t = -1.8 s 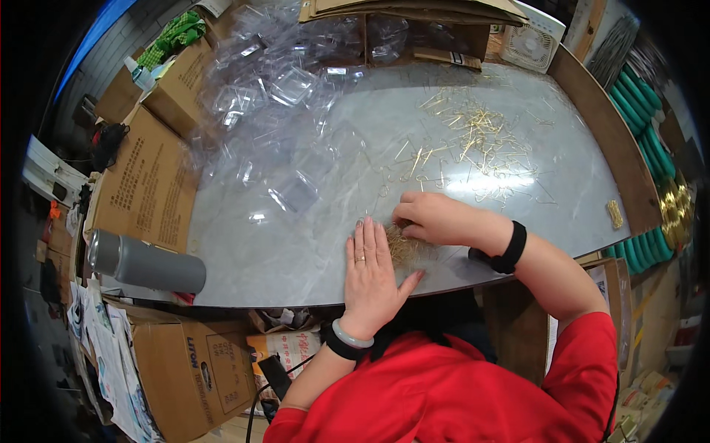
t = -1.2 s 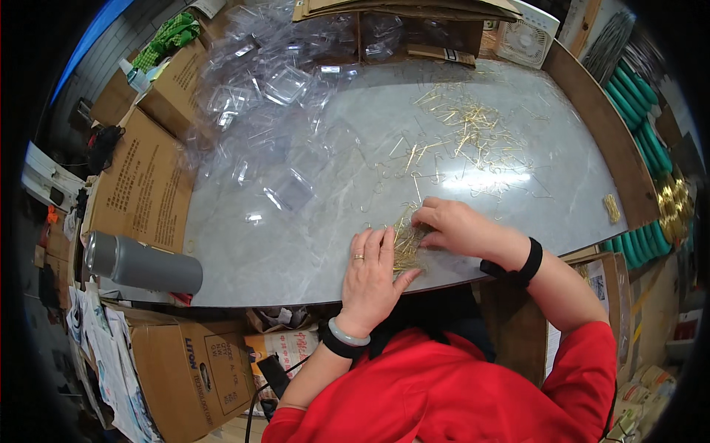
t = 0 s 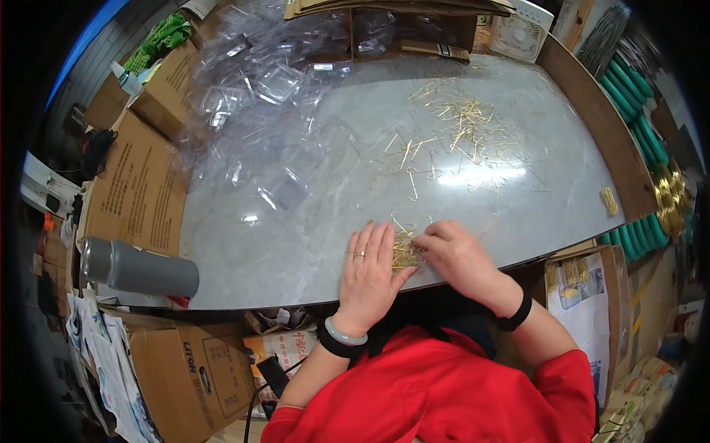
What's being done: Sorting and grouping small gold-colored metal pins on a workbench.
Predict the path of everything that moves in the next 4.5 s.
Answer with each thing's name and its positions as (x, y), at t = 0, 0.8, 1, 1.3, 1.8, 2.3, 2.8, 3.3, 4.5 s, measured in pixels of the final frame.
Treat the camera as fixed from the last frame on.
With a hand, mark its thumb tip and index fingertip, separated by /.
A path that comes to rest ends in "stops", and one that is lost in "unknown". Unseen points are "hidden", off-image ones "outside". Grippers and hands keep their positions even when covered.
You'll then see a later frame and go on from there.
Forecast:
bunch of gold pins: (404, 251) (405, 252) (400, 253) (402, 251) (408, 250) (411, 252) (412, 250) (394, 254) (384, 253)
left hand: (410, 268)/(392, 227) (406, 273)/(391, 226) (403, 271)/(380, 225) (407, 271)/(385, 227) (408, 267)/(398, 230) (408, 268)/(403, 225) (405, 272)/(403, 229) (392, 280)/(375, 219) (385, 267)/(371, 238)
right hand: (427, 254)/(419, 243) (414, 229)/(397, 219) (415, 233)/(397, 215) (435, 251)/(422, 230) (438, 253)/(436, 218) (427, 245)/(412, 229) (429, 254)/(423, 225) (412, 275)/(404, 221) (407, 272)/(399, 248)

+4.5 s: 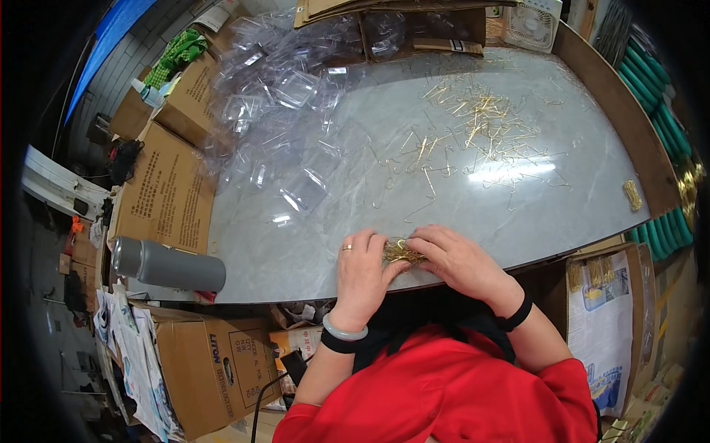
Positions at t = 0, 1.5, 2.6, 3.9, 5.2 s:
bunch of gold pins: (399, 250) (433, 254) hidden (429, 252) (406, 260)
left hand: (402, 264)/(387, 236) (432, 273)/(425, 229) (427, 267)/(424, 228) (431, 265)/(419, 221) (424, 284)/(394, 215)
right hand: (422, 269)/(413, 245) (450, 261)/(443, 230) (418, 271)/(426, 226) (449, 255)/(435, 222) (424, 263)/(414, 242)

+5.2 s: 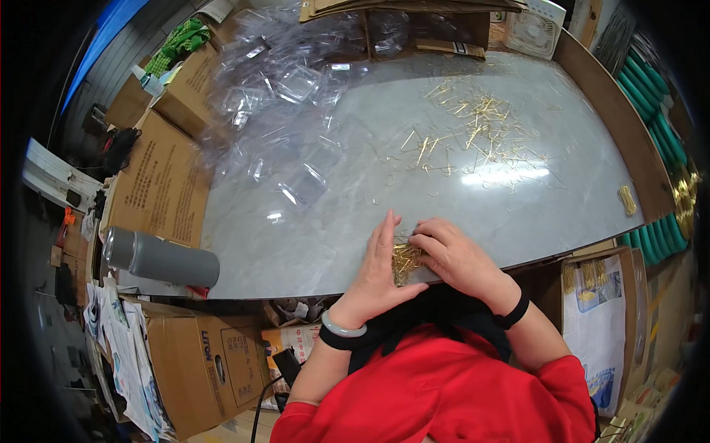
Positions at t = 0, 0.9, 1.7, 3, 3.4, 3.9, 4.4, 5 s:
bunch of gold pins: (405, 257) (408, 242) (427, 240) (421, 247) (428, 247) (436, 244) (448, 242) (443, 248)
left hand: (422, 282)/(395, 211) (405, 259)/(397, 235) (405, 261)/(402, 231) (412, 258)/(409, 231) (410, 253)/(413, 239) (424, 269)/(416, 216) (443, 262)/(437, 222) (442, 261)/(434, 225)
right hand: (423, 261)/(414, 239) (425, 255)/(422, 234) (447, 264)/(435, 211) (437, 255)/(434, 235) (427, 272)/(430, 225) (438, 266)/(438, 220) (458, 255)/(461, 213) (459, 266)/(460, 214)

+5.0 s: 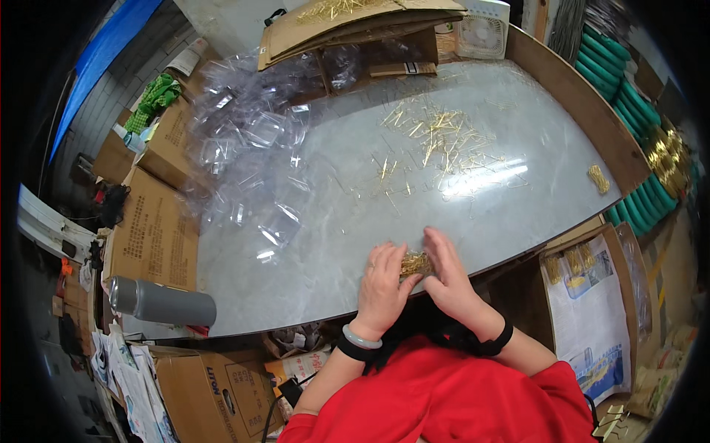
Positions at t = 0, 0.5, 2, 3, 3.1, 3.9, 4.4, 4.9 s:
bunch of gold pins: (414, 264) (408, 263) (381, 274) (391, 265) (392, 264) (420, 241) stops
clear plastic tray: (280, 226) (280, 226) (280, 226) (280, 226) (280, 226) (312, 251) (342, 290) (351, 295)
left hand: (415, 276)/(401, 244) (417, 274)/(396, 244) (383, 301)/(367, 257) (381, 289)/(366, 259) (381, 289)/(367, 260) (287, 258)/(278, 246) (347, 298)/(329, 271) (364, 297)/(339, 272)
right hand: (432, 278)/(424, 230) (426, 248)/(419, 216) (400, 279)/(391, 260) (404, 276)/(393, 255) (409, 272)/(398, 251) (426, 250)/(423, 232) (363, 301)/(360, 295) (373, 294)/(367, 285)

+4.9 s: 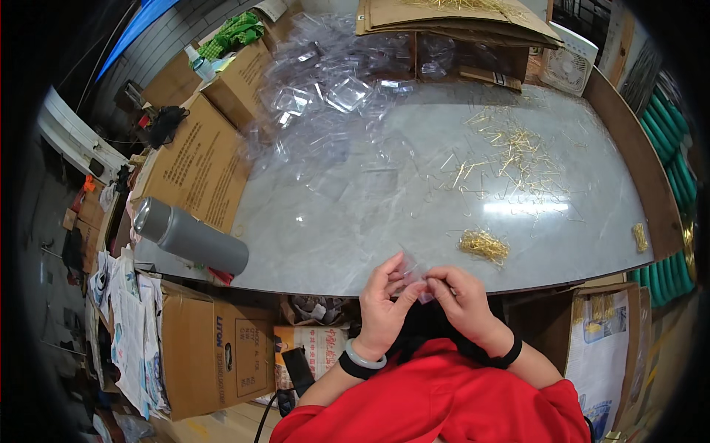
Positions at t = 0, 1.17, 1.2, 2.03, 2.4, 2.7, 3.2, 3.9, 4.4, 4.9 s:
bunch of gold pins: (484, 246) (484, 246) (484, 246) (484, 246) (484, 246) (484, 246) (481, 246) (451, 239) stops
clear plastic tray: (413, 279) (411, 289) (411, 287) (436, 272) hidden hidden hidden hidden hidden hidden
left hand: (419, 285)/(398, 253) (408, 290)/(397, 263) (408, 292)/(396, 265) (415, 285)/(408, 271) (421, 272)/(413, 265) (421, 270)/(413, 258) (355, 244)/(358, 230) (383, 241)/(389, 228) (421, 218)/(420, 211) (415, 244)/(413, 234)
right hand: (430, 284)/(427, 274) (417, 298)/(411, 287) (416, 299)/(411, 286) (418, 294)/(422, 284) (418, 295)/(424, 286) (419, 293)/(429, 285) (476, 270)/(483, 264) (471, 251)/(476, 225) (466, 254)/(469, 226) (470, 256)/(472, 236)

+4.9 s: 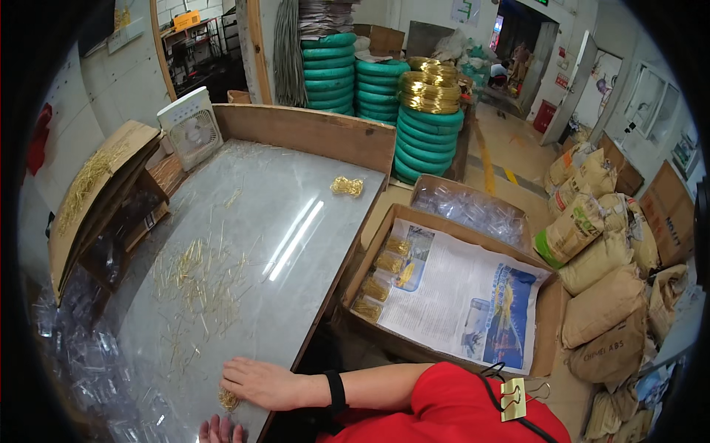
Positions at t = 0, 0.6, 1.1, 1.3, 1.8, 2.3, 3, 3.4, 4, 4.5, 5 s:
bunch of gold pins: (230, 395) (229, 393) (241, 385) (242, 389) (288, 439) (245, 413) (250, 410) (248, 401) (250, 397) (251, 398) (251, 404)
clear plastic tray: hidden hidden outside outside outside (241, 424) (243, 419) (241, 411) (245, 405) (244, 406) (242, 413)
left hand: (211, 430)/(207, 420) (223, 441)/(216, 429) outside outside outside/(271, 433) (249, 428)/(219, 410) (255, 424)/(221, 414) (263, 420)/(221, 413) (260, 410)/(220, 402) (251, 412)/(225, 403) (254, 413)/(224, 405)
right hand: (242, 394)/(227, 383) (241, 394)/(226, 381) (246, 391)/(225, 370) (251, 394)/(228, 382) (298, 436)/(268, 437) (251, 415)/(227, 413) (252, 414)/(220, 407) (252, 405)/(224, 387) (248, 392)/(239, 383) (240, 386)/(224, 372) (250, 406)/(231, 399)

